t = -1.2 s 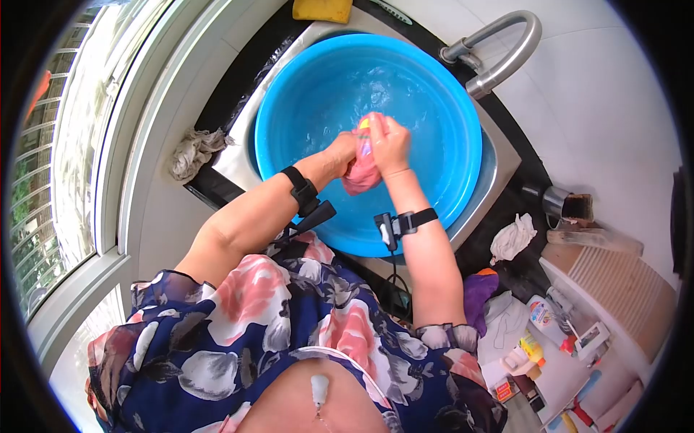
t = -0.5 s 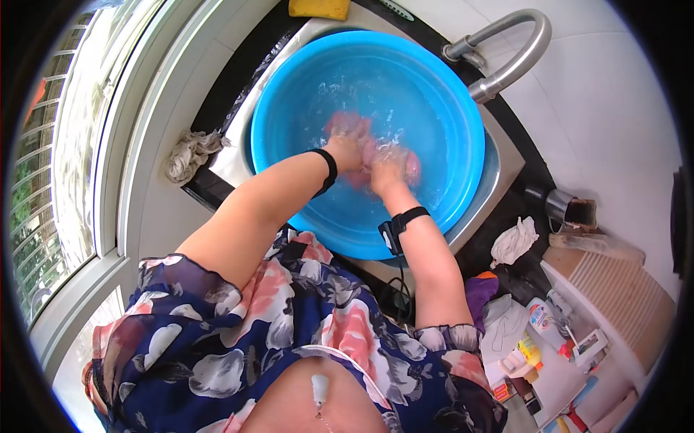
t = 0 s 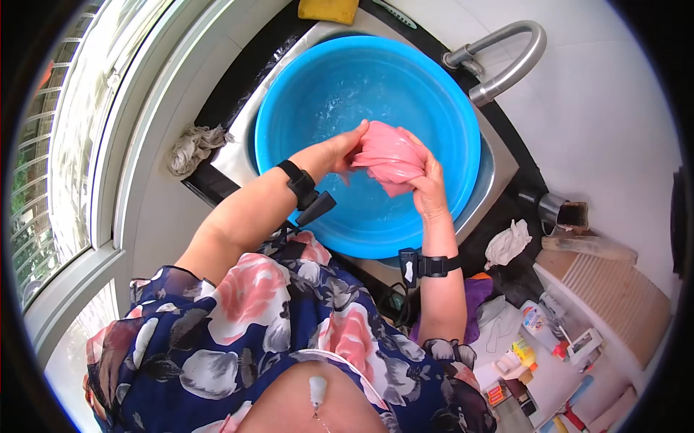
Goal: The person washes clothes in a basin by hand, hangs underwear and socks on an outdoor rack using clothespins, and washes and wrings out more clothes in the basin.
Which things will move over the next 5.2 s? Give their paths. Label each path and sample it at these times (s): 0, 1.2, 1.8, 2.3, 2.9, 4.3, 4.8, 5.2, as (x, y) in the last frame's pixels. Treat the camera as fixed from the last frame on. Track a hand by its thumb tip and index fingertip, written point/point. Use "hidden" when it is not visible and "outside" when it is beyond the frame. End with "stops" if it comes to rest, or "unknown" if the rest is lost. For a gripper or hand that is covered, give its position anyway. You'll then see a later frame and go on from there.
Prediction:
pink garment with yellow print: (390, 156) (404, 172) (394, 173) (395, 160) (413, 176) (386, 181) (346, 145) (370, 159)
white cleaning rag: (507, 244) (507, 244) (507, 244) (507, 244) (507, 244) (507, 244) (521, 239) (500, 220)
left hand: (372, 117)/(376, 143) (405, 178)/(411, 189) (409, 194)/(401, 200) (399, 193)/(383, 166) (401, 174)/(426, 199) (391, 208)/(384, 196) (352, 159)/(361, 134) (367, 170)/(387, 152)
right hand: (399, 168)/(401, 141) (452, 165)/(407, 145) (400, 147)/(401, 135) (389, 143)/(402, 141) (477, 172)/(435, 114) (391, 146)/(392, 147) (509, 232)/(532, 233) (499, 222)/(512, 216)

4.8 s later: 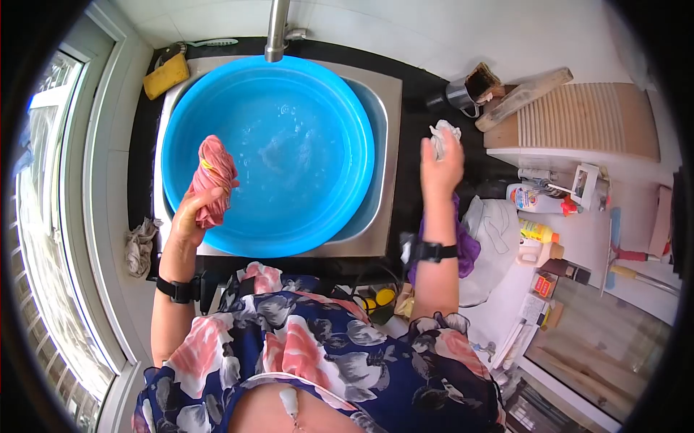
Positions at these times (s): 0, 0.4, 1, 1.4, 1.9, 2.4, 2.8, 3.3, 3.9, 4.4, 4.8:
pink garment with yellow print: (214, 179) (232, 176) (253, 215) (145, 275) (136, 274) (140, 267) (154, 280) (250, 274) (256, 263) (246, 271) (227, 272)
white cleaning rag: (444, 137) (414, 138) (233, 221) (161, 233) (135, 169) (190, 259) (327, 291) (427, 178) (436, 134) (354, 73) (417, 75)
left hand: (219, 186)/(225, 161) (227, 187)/(248, 159) (236, 232)/(278, 194) (157, 296)/(150, 258) (144, 293)/(137, 260) (153, 282)/(150, 263) (162, 302)/(160, 260) (263, 312)/(257, 242) (272, 298)/(261, 234) (263, 305)/(250, 245) (246, 305)/(232, 242)
right hand: (422, 140)/(445, 124) (413, 139)/(423, 125) (283, 198)/(255, 198) (181, 187)/(172, 189) (142, 168)/(134, 137) (197, 276)/(183, 270) (328, 287)/(313, 275) (412, 173)/(435, 162) (416, 136)/(434, 120) (347, 86)/(346, 59) (400, 69)/(423, 67)

